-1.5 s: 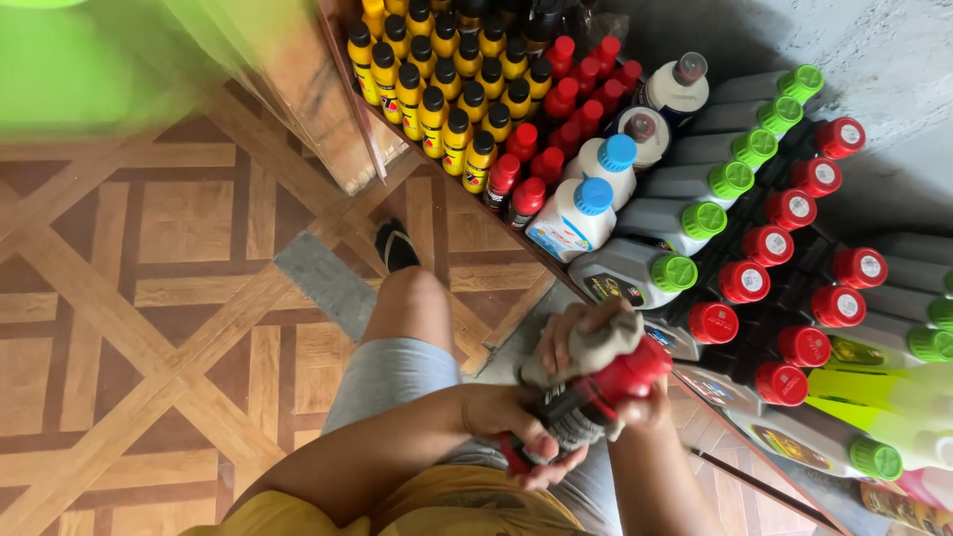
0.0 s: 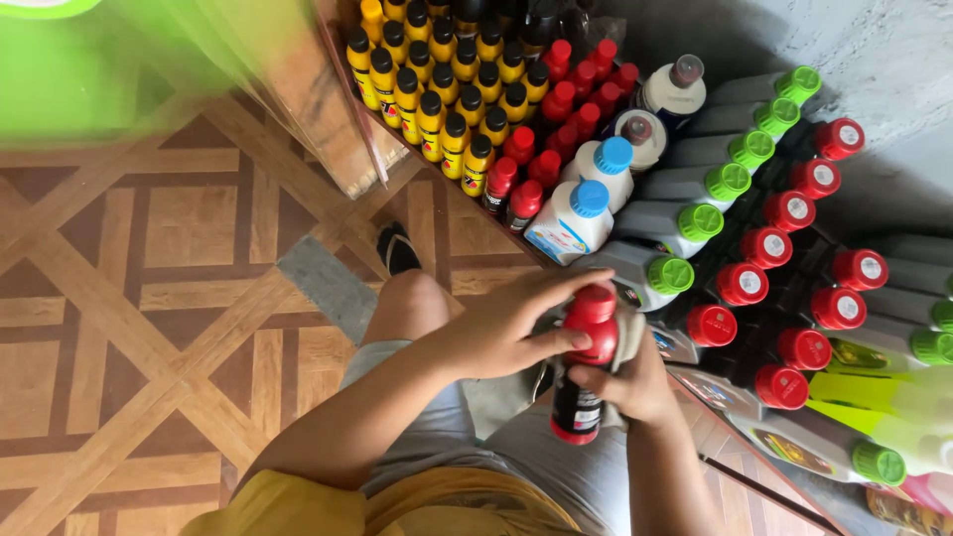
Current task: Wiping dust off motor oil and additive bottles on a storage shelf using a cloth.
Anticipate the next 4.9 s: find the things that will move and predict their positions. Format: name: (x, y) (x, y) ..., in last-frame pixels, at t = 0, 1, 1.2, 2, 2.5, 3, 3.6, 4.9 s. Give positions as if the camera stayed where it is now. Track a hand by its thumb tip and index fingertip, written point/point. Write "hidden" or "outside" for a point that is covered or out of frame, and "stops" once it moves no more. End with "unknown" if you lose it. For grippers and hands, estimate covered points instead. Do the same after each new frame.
grey-beige cloth: (625, 333) (555, 365) (556, 370) (545, 370) (542, 371) (542, 373) (585, 323) (554, 365)
small red bottle with black label: (585, 365) (557, 179) (566, 108) (558, 81) hidden hidden (534, 124) (534, 124)
small red bottle with black label: (566, 140) (566, 140) (566, 140) (566, 140) (566, 140) (584, 130) (498, 310) (536, 323)
left hand: (589, 344)/(608, 272) (575, 181)/(569, 144) (591, 82)/(580, 49) (582, 84)/(570, 59) (565, 127)/(559, 114) (578, 127)/(573, 103) (510, 320)/(494, 279) (531, 318)/(548, 296)
right hand: (578, 378)/(586, 309) (562, 317)/(543, 325) (565, 318)/(548, 329) (536, 326)/(531, 334) (531, 327)/(529, 336) (537, 327)/(532, 330) (677, 368)/(643, 260) (534, 380)/(582, 285)

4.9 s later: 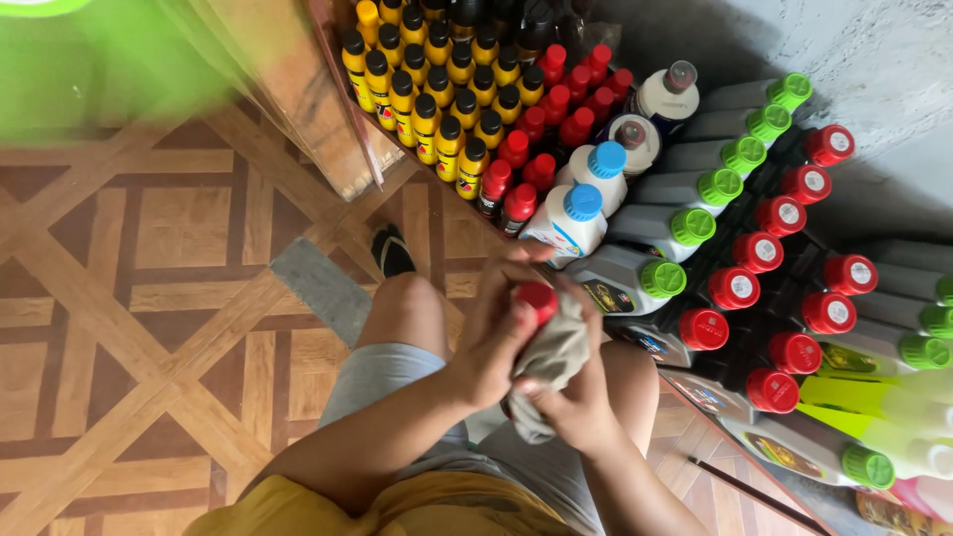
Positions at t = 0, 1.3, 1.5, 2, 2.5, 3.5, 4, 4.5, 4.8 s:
grey-beige cloth: (551, 362) (545, 378) (585, 357) (674, 342) (647, 331) (627, 357) (613, 346) (614, 341) (625, 371)
small red bottle with black label: (533, 320) (548, 281) (571, 303) (565, 398) (570, 365) (572, 336) (572, 338) (594, 399) (603, 338)
left hand: (528, 315)/(544, 292) (531, 280)/(543, 228) (560, 305)/(574, 261) (575, 368)/(580, 349) (557, 389)/(536, 348) (524, 371)/(573, 424) (553, 416)/(549, 366) (539, 417)/(572, 482) (537, 349)/(569, 348)
right hand: (531, 377)/(579, 282) (524, 374)/(588, 351) (552, 336)/(602, 301) (620, 332)/(654, 289) (614, 326)/(652, 286) (589, 392)/(606, 290) (544, 342)/(640, 274) (636, 438)/(581, 316) (585, 348)/(644, 287)

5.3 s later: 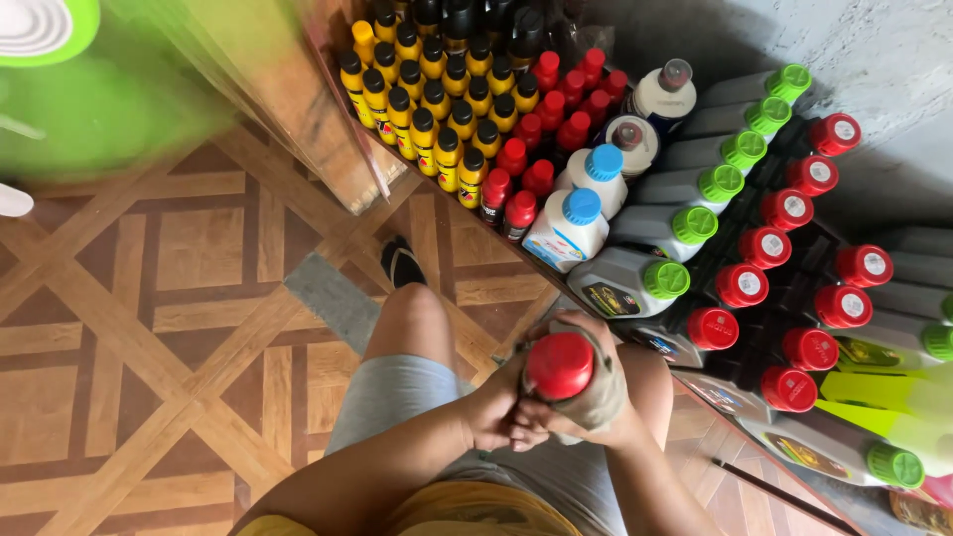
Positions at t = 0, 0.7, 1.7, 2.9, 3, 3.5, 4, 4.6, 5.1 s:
grey-beige cloth: (599, 390) (582, 362) (546, 359) (530, 366) (529, 367) (522, 363) (490, 313) (553, 361) (555, 384)
small red bottle with black label: (558, 369) (540, 366) (560, 143) (554, 158) stops
small red bottle with colourful label: (549, 110) (549, 110) hidden hidden hidden (551, 91) (502, 392) (506, 394) (532, 340)
left hand: (526, 343)/(523, 410) (533, 330)/(526, 304) (564, 145)/(560, 109) (552, 115)/(556, 103) (552, 110)/(554, 107) (539, 90)/(547, 41) (534, 333)/(527, 286) (536, 346)/(523, 325) (541, 339)/(521, 312)
right hand: (524, 423)/(561, 323) (579, 386)/(528, 370) (549, 318)/(535, 327) (516, 332)/(513, 343) (513, 334)/(512, 345) (527, 342)/(507, 342) (515, 325)/(517, 273) (522, 359)/(538, 307) (537, 386)/(568, 331)

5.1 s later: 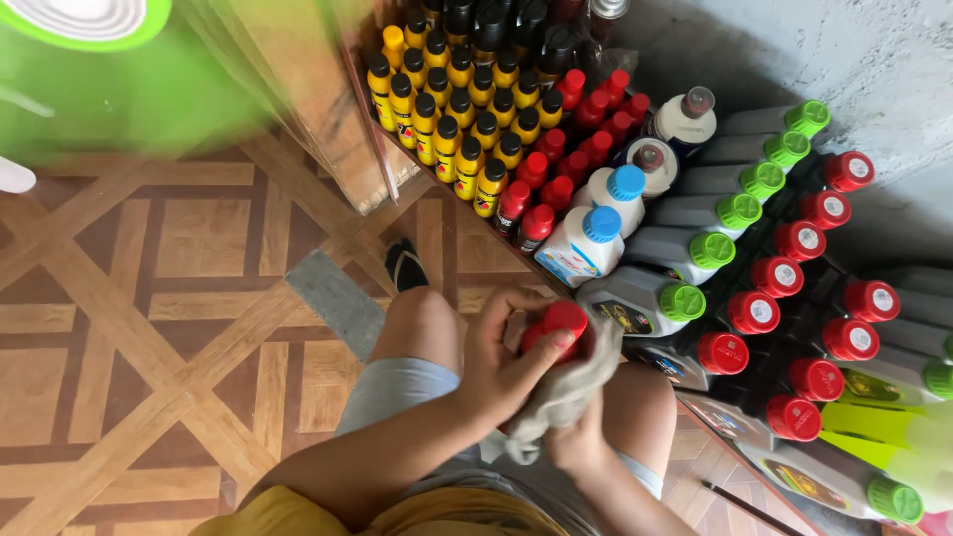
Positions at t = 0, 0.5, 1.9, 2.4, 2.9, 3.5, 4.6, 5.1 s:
grey-beige cloth: (572, 384) (585, 427) (680, 329) (670, 385) (644, 359) (590, 378) (562, 327) (579, 326)
small red bottle with colourful label: (551, 339) (544, 371) (604, 364) (599, 417) (618, 332) (633, 323) (559, 392) (561, 382)
left hand: (566, 338)/(546, 310) (524, 301)/(526, 274) (599, 399)/(609, 377) (563, 409)/(591, 447) (547, 317)/(572, 379) (549, 316)/(573, 361) (606, 489)/(599, 407) (580, 422)/(588, 366)
right hand: (554, 385)/(586, 333) (540, 347)/(522, 360) (667, 300)/(676, 286) (631, 334)/(654, 288) (612, 352)/(630, 316) (583, 356)/(608, 324) (538, 365)/(535, 335) (563, 401)/(560, 365)

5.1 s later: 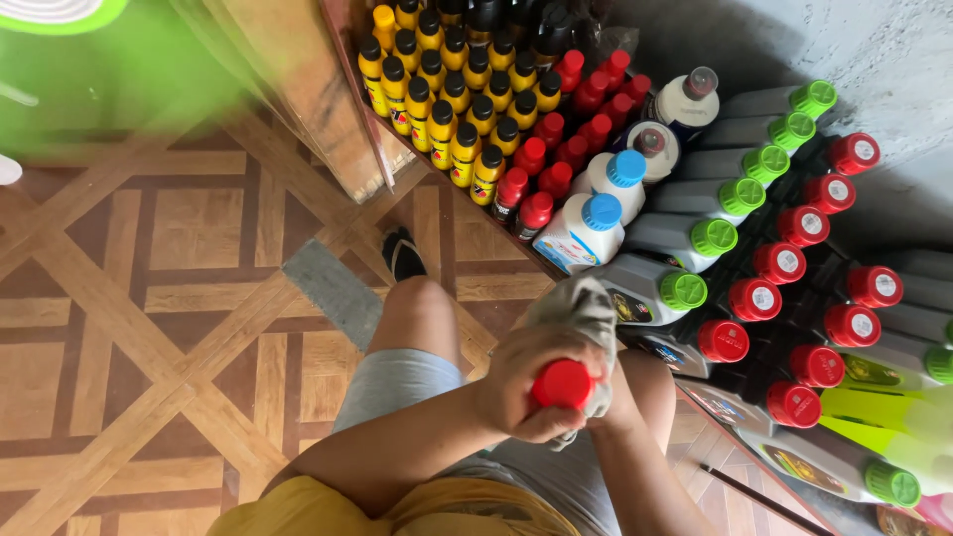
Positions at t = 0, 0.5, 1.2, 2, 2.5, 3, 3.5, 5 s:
grey-beige cloth: (581, 320) (554, 378) (535, 375) (531, 377) (538, 360) (534, 399) (551, 451) (547, 437)
small red bottle with colourful label: (563, 380) (586, 75) (598, 72) hidden hidden (575, 112) stops
small red bottle with colourful label: (596, 132) (596, 132) (596, 132) (600, 111) (603, 94) (513, 378) (525, 395) (603, 381)
left hand: (583, 426)/(592, 366) (605, 54)/(588, 25) (621, 58)/(597, 25) (608, 128)/(595, 105) (599, 93)/(595, 56) (539, 393)/(524, 357) (500, 320)/(515, 309) (572, 414)/(591, 351)
right hand: (564, 396)/(561, 360) (557, 374)/(568, 345) (528, 373)/(527, 355) (524, 369)/(522, 356) (532, 381)/(528, 341) (496, 425)/(509, 360) (540, 461)/(514, 414) (544, 385)/(549, 359)

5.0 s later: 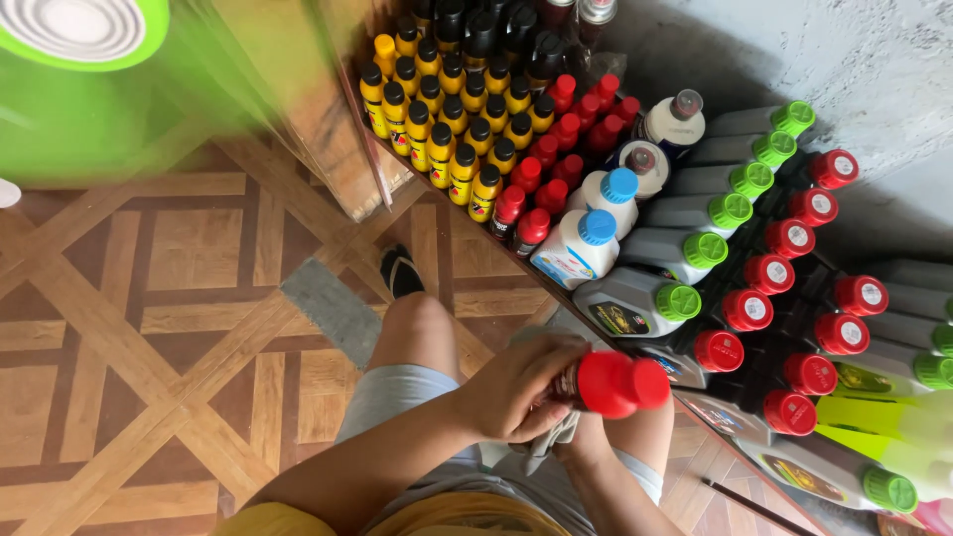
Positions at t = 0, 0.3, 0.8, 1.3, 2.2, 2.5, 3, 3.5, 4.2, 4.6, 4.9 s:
grey-beige cloth: (545, 441) (616, 403) (684, 373) (696, 368) (698, 363) (588, 381) (576, 418) (615, 340) (639, 340) (566, 380) (552, 385)
small red bottle with colourful label: (599, 383) (589, 336) (621, 363) (620, 387) (616, 395) (607, 325) (523, 347) (584, 357) (596, 368) (593, 117) (602, 127)
left hand: (569, 414)/(586, 352) (572, 384)/(563, 305) (570, 372)/(589, 380) (584, 381)/(589, 402) (579, 370)/(594, 419) (523, 329)/(575, 331) (509, 286)/(526, 283) (613, 449)/(612, 412) (607, 405)/(630, 370) (589, 115)/(586, 73) (616, 124)/(616, 83)
right hand: (541, 390)/(546, 365) (564, 376)/(580, 349) (646, 369)/(684, 339) (654, 339)/(679, 321) (629, 336)/(638, 323) (568, 368)/(592, 326) (548, 418)/(545, 357) (610, 334)/(578, 329) (634, 335)/(629, 319) (576, 369)/(573, 354) (557, 371)/(551, 359)

